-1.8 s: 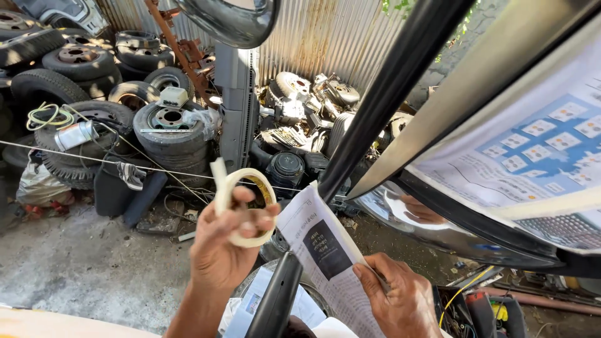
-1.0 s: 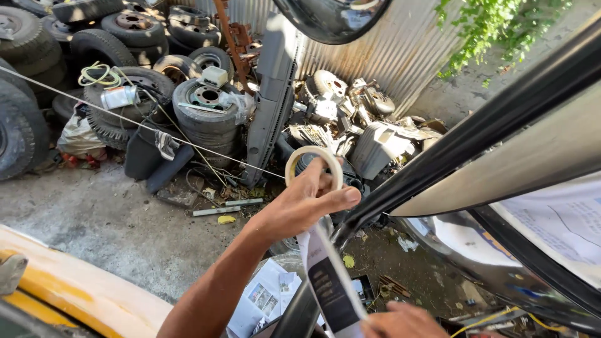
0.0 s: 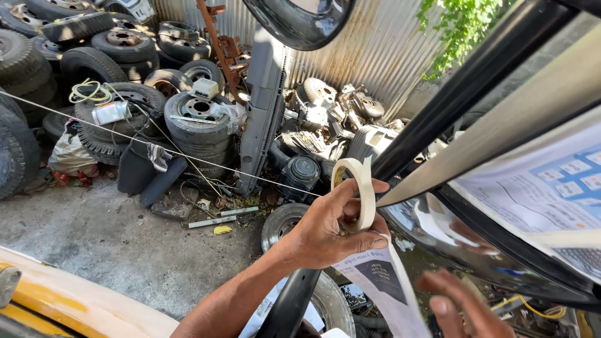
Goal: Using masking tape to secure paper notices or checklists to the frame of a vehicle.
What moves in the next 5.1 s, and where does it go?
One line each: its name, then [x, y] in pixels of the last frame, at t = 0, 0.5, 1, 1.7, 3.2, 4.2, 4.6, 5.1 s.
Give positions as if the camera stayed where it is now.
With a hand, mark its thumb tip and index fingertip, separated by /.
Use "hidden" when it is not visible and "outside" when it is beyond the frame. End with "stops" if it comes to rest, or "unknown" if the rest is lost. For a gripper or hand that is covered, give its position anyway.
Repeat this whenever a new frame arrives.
roll of masking tape: [354, 194] [366, 208] [368, 213] [365, 212] [350, 160] [352, 158] [354, 157] [357, 161]
newspaper strip with dark box and taped edge: [387, 286] [382, 304] [384, 306] [391, 308] [441, 282] [442, 278] [443, 277] [474, 290]
left hand: [382, 241]/[382, 187] [387, 262]/[399, 202] [390, 269]/[399, 206] [396, 260]/[394, 206] [420, 205]/[368, 131] [405, 195]/[375, 133] [413, 198]/[375, 136] [421, 204]/[379, 139]
right hand: [429, 299]/[427, 281] [399, 274]/[397, 263] [403, 269]/[404, 270] [413, 269]/[419, 261] [454, 248]/[456, 234] [457, 247]/[458, 235] [455, 246]/[460, 235] [495, 273]/[521, 280]

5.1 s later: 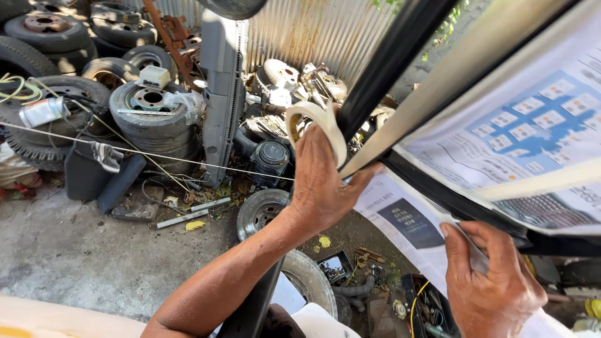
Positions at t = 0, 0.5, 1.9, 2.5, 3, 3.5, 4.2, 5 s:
roll of masking tape: [316, 135] [331, 135] [422, 173] [446, 195] [465, 206] [468, 201] stops
newspaper strip with dark box and taped edge: [432, 244] [468, 239] [491, 249] [478, 240] [493, 246] [480, 255] [466, 270] [471, 272]
left hand: [380, 171]/[334, 110] [393, 168]/[353, 108] [449, 211]/[472, 167] [472, 221]/[492, 198] [494, 231]/[511, 219] [504, 242]/[513, 217] [503, 245]/[515, 223] [494, 246]/[507, 222]
right hand: [450, 226]/[472, 229] [474, 221]/[491, 228] [490, 242]/[514, 242] [487, 238]/[510, 243] [494, 245]/[518, 251] [492, 260]/[511, 258] [487, 275]/[476, 270] [459, 307]/[460, 275]

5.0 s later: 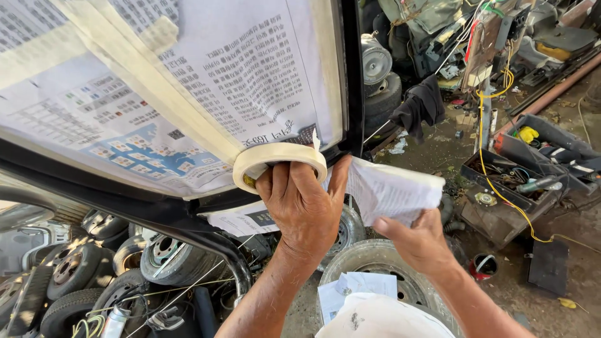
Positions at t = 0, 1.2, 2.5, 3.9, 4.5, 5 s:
roll of masking tape: [280, 167] [336, 162] [247, 171] [241, 170] stops
newspaper strip with dark box and taped edge: [362, 192] [311, 208] [291, 211] [249, 222] stops
left hand: [349, 161]/[308, 156] [380, 163]/[367, 151] [316, 157]/[275, 141] [318, 158]/[273, 151] stops
right hand: [390, 220]/[386, 185] [380, 213]/[377, 198] [350, 173]/[352, 172] [326, 189]/[329, 185] [327, 184]/[321, 190] [329, 179]/[325, 190]

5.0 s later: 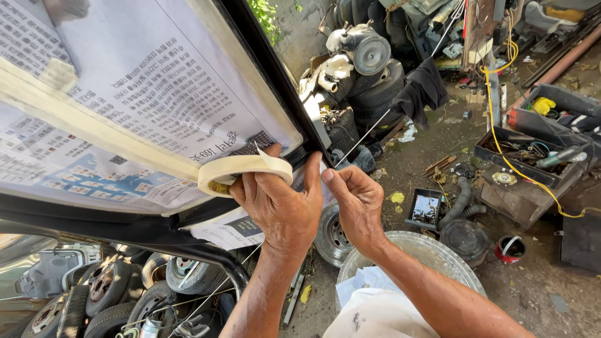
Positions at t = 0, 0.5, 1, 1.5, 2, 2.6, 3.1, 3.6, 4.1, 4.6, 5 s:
roll of masking tape: [245, 177] [246, 178] [246, 181] [246, 180] [249, 177] [249, 178] [248, 178] [246, 179] [249, 177] [263, 210] [249, 206]
newspaper strip with dark box and taped edge: [257, 223] [256, 225] [255, 225] [255, 225] [255, 223] [255, 224] [254, 224] [253, 226] [252, 225] [294, 182] [298, 173]
left hand: [317, 155]/[271, 153] [314, 161]/[271, 152] [316, 158]/[274, 156] [314, 159]/[269, 156] [317, 160]/[275, 156] [316, 161]/[272, 154] [314, 160]/[272, 154] [311, 158]/[269, 153] [314, 155]/[277, 153] [323, 167]/[283, 155] [310, 205]/[265, 181]
right hand: [330, 175]/[328, 186] [329, 176]/[325, 184] [329, 174]/[326, 183] [332, 179]/[326, 183] [332, 190]/[329, 191] [329, 182]/[329, 188] [327, 183]/[327, 186] [330, 180]/[334, 183] [323, 181]/[338, 167] [347, 159]/[360, 142] [354, 150]/[372, 126]

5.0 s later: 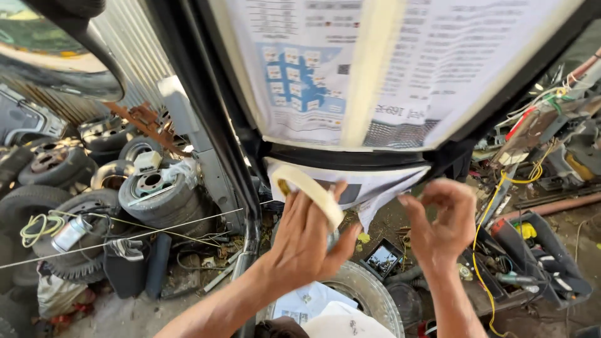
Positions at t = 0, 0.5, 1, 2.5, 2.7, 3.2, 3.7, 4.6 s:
roll of masking tape: [306, 196] [300, 245] [305, 239] [277, 226] [277, 224] [276, 222] [273, 224] [266, 234]
newspaper strip with dark box and taped edge: [349, 188] [349, 188] [349, 188] [341, 188] [340, 188] [341, 186] [337, 184] [343, 183]
left hand: [355, 225]/[336, 185] [319, 263]/[318, 271] [328, 269]/[318, 272] [337, 207]/[324, 209] [336, 205]/[323, 208] [333, 208]/[323, 204] [333, 200]/[321, 204] [330, 204]/[313, 212]
right hand: [399, 198]/[427, 187] [357, 235]/[353, 217] [363, 255]/[363, 248] [363, 211]/[364, 199] [362, 208]/[358, 200] [354, 199]/[355, 196] [350, 197]/[348, 195] [370, 193]/[401, 188]

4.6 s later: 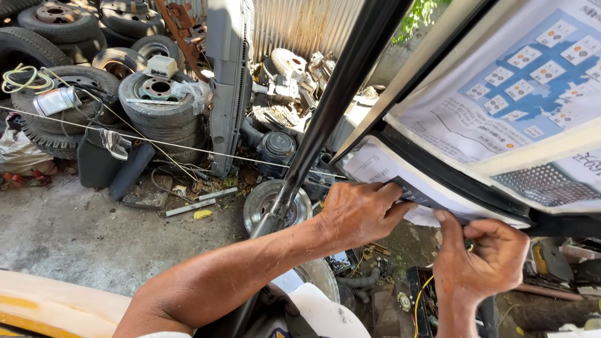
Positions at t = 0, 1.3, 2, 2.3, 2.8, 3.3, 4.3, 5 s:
roll of masking tape: [326, 202] [361, 254] [343, 210] [334, 212] [330, 227] [329, 231] [325, 218] [331, 225]
newspaper strip with dark box and taped edge: [427, 192] [413, 207] stops
left hand: [411, 207]/[386, 205] [380, 223]/[367, 225] [343, 252]/[350, 226] [344, 254]/[345, 227] [341, 270]/[340, 246] [340, 272]/[337, 254] [342, 262]/[339, 238] [338, 255]/[342, 241]
right hand: [445, 214]/[480, 225] [365, 271]/[369, 240] [371, 229]/[377, 210] [353, 236]/[360, 217] [359, 246]/[358, 237] [364, 246]/[363, 235] [365, 237]/[366, 225] [364, 223]/[365, 213]

